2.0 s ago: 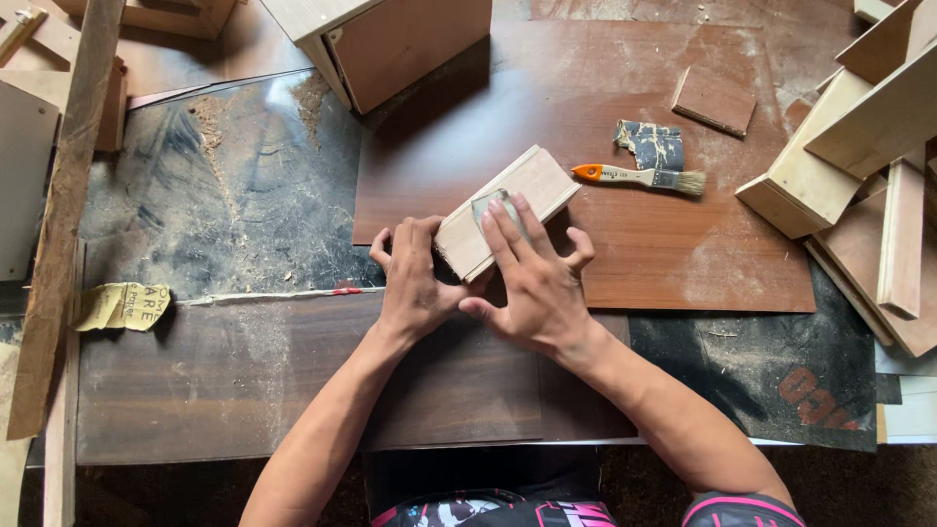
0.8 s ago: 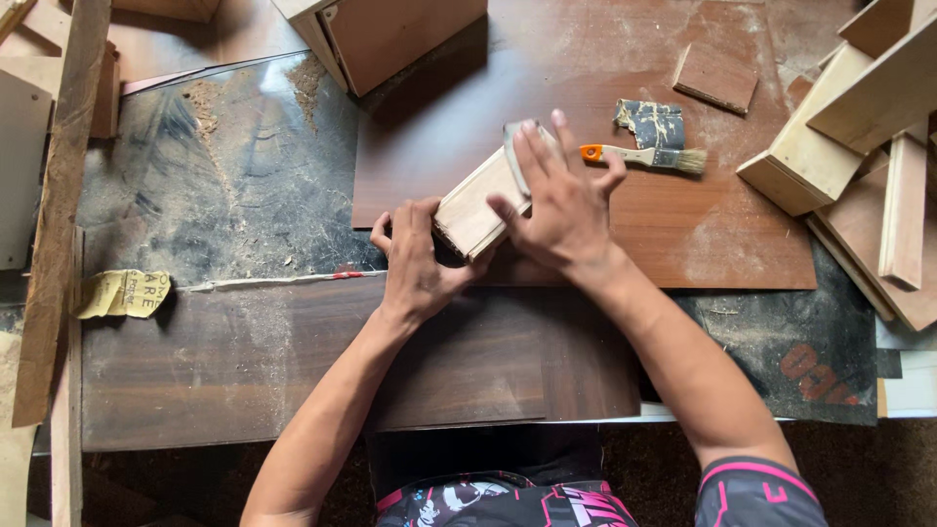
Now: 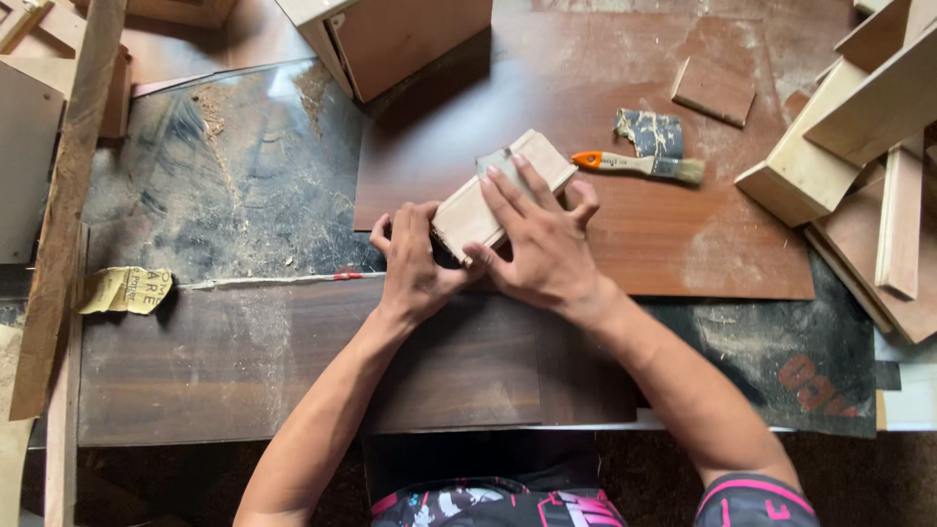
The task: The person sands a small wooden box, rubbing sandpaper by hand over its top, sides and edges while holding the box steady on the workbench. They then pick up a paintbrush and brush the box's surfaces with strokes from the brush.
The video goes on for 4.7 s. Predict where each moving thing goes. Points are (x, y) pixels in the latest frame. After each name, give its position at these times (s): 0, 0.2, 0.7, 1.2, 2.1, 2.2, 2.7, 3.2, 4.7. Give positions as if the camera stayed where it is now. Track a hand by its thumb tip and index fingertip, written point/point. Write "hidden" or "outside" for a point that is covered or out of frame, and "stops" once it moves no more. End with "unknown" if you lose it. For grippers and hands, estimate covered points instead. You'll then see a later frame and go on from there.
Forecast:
small piece of grey sandpaper: (501, 173) (518, 167) (478, 189) (495, 162) (503, 155) (467, 190) (522, 143) (468, 194) (507, 151)
left hand: (488, 251)/(443, 202) (491, 259)/(447, 200) (494, 260)/(448, 197) (499, 259)/(431, 176) (490, 262)/(446, 202) (487, 265)/(451, 198) (490, 259)/(444, 200) stops
right hand: (471, 240)/(490, 175) (513, 208)/(509, 183) (477, 254)/(476, 181) (472, 237)/(493, 163) (480, 218)/(499, 161) (466, 239)/(466, 181) (461, 208)/(502, 148) (462, 260)/(473, 185) (461, 231)/(494, 160)

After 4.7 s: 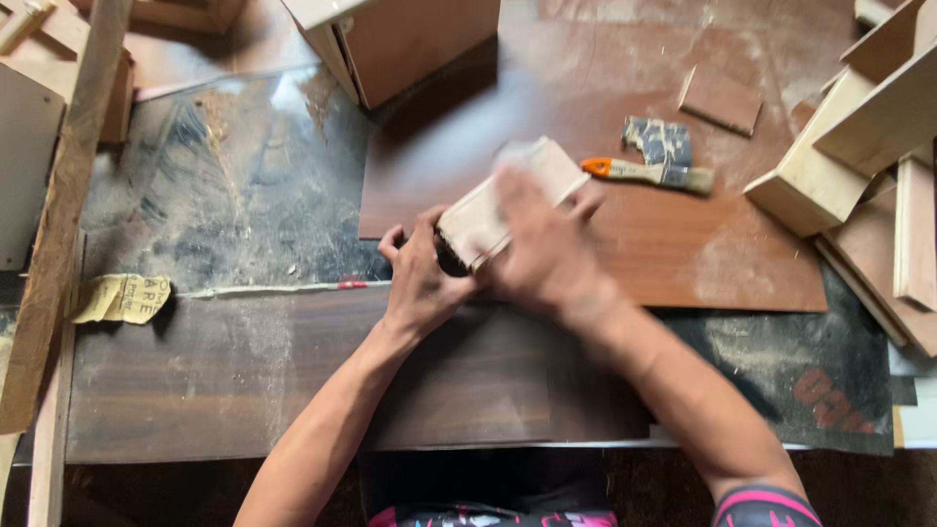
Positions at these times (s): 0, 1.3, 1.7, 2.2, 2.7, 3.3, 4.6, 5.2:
small piece of grey sandpaper: (514, 160) (545, 152) (550, 155) (493, 229) (560, 178) (568, 174) (522, 208) (519, 219)
small pale wooden box: (511, 203) (505, 208) (510, 206) (515, 203) (505, 206) (507, 205) (497, 206) (486, 210)
left hand: (493, 267)/(447, 209) (491, 270)/(450, 208) (491, 271)/(450, 208) (485, 279)/(450, 208) (492, 273)/(448, 210) (491, 270)/(450, 209) (479, 271)/(438, 208) (471, 281)/(428, 212)
right hand: (467, 239)/(499, 168) (493, 222)/(522, 163) (492, 248)/(526, 165) (486, 313)/(497, 218) (511, 265)/(542, 192) (508, 261)/(550, 181) (515, 274)/(505, 210) (536, 235)/(515, 219)

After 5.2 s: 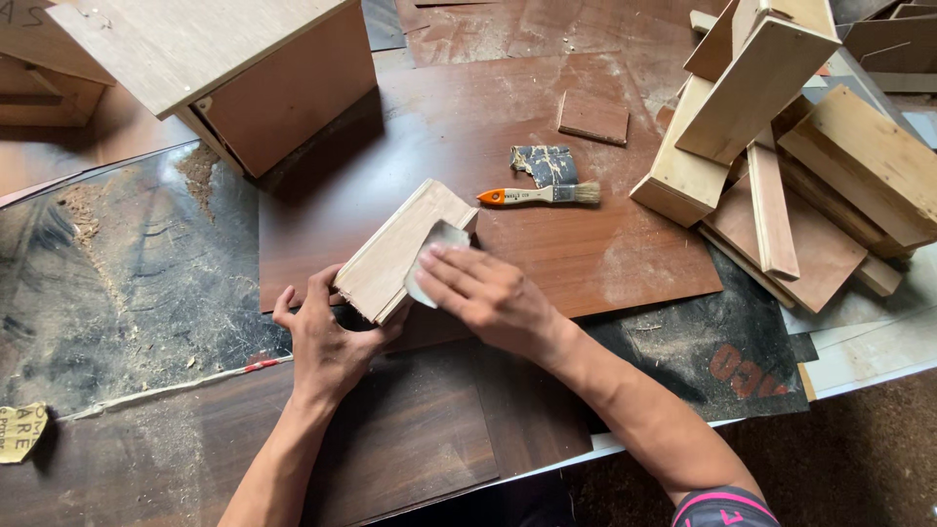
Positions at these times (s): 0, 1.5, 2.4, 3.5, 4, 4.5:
small piece of grey sandpaper: (436, 258) (476, 217) (438, 265) (448, 249) (424, 279) (459, 237)
right hand: (456, 269)/(432, 258) (480, 244)/(450, 235) (464, 270)/(436, 260) (461, 266)/(432, 258) (460, 281)/(423, 276) (465, 249)/(432, 247)

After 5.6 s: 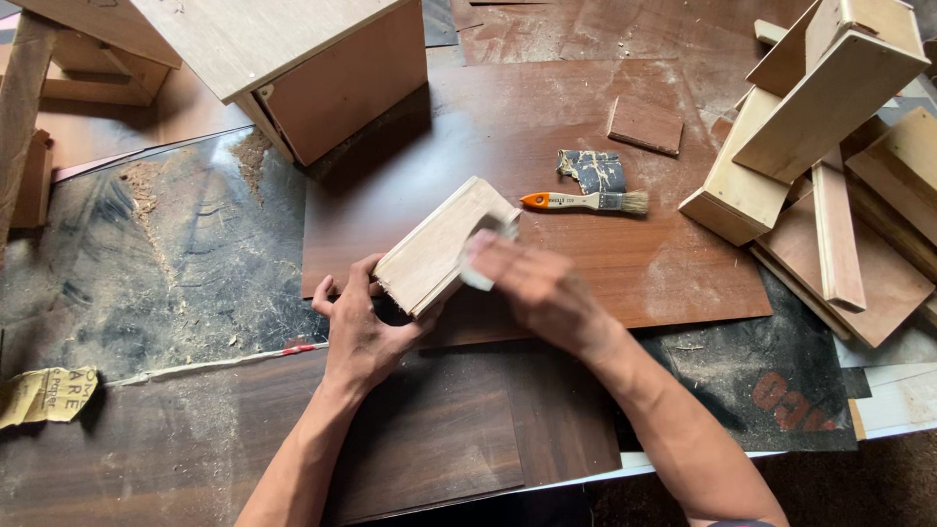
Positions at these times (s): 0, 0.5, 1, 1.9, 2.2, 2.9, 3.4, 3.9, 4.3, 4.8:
small piece of grey sandpaper: (486, 249) (511, 221) (454, 284) (463, 273) (446, 293) (499, 235) (455, 287) (447, 303) (451, 293) (470, 269)
left hand: (440, 315)/(390, 257) (438, 318)/(388, 259) (436, 318)/(390, 259) (442, 320)/(391, 257) (442, 319)/(393, 259) (443, 318)/(395, 259) (446, 323)/(395, 260) (452, 333)/(394, 264) (446, 324)/(396, 263) (449, 326)/(396, 264)
right hand: (495, 264)/(463, 259) (513, 249)/(483, 237) (487, 285)/(455, 280) (474, 282)/(453, 277) (473, 296)/(448, 291) (503, 257)/(475, 247) (480, 286)/(456, 277) (469, 302)/(447, 291) (477, 301)/(454, 284) (492, 292)/(467, 273)

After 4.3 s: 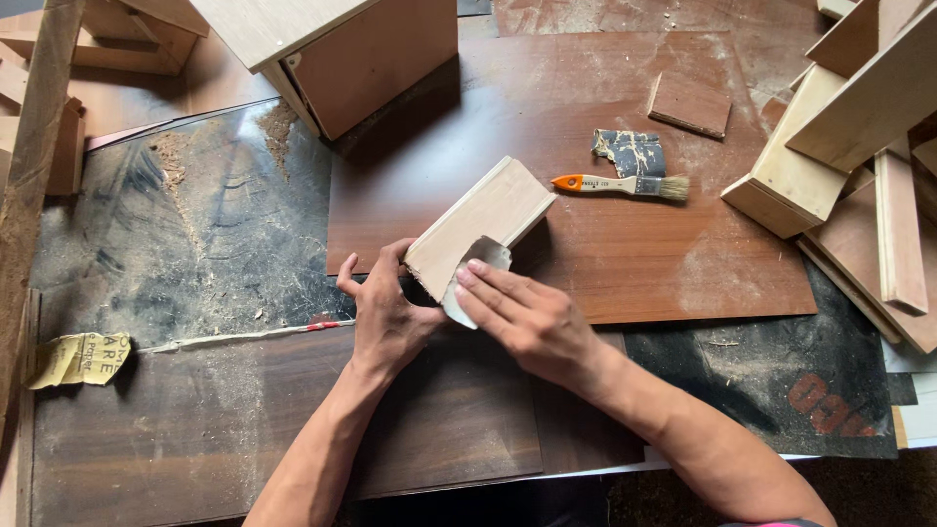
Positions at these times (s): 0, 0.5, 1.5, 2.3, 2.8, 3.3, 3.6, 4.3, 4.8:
small piece of grey sandpaper: (474, 275) (494, 251) (526, 225) (537, 213) (523, 234) (476, 284) (545, 197) (533, 211) (536, 201)
right hand: (501, 285)/(478, 267) (516, 276)/(491, 255) (513, 263)/(497, 244) (529, 254)/(510, 234) (524, 255)/(510, 235) (508, 283)/(488, 267) (539, 239)/(515, 221) (525, 238)/(506, 225) (532, 236)/(506, 220)

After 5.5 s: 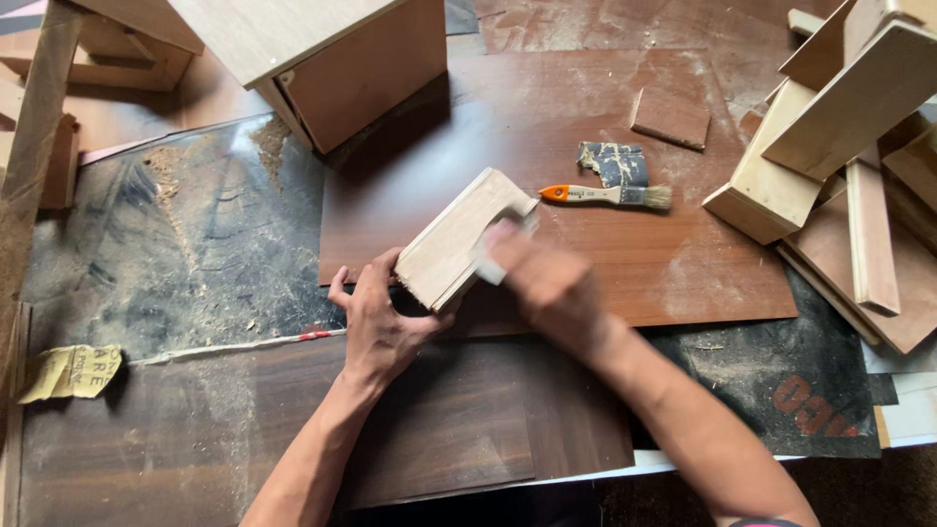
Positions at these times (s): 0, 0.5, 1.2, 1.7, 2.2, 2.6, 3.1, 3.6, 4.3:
small piece of grey sandpaper: (504, 242) (532, 199) (466, 286) (518, 224) (538, 201) (536, 206) (520, 227) (471, 277) (545, 195)
right hand: (511, 258)/(484, 245) (529, 241)/(505, 222) (489, 287)/(466, 272) (519, 249)/(487, 236) (526, 234)/(506, 217) (533, 242)/(507, 224) (516, 243)/(499, 231) (495, 285)/(473, 262) (535, 216)/(529, 198)

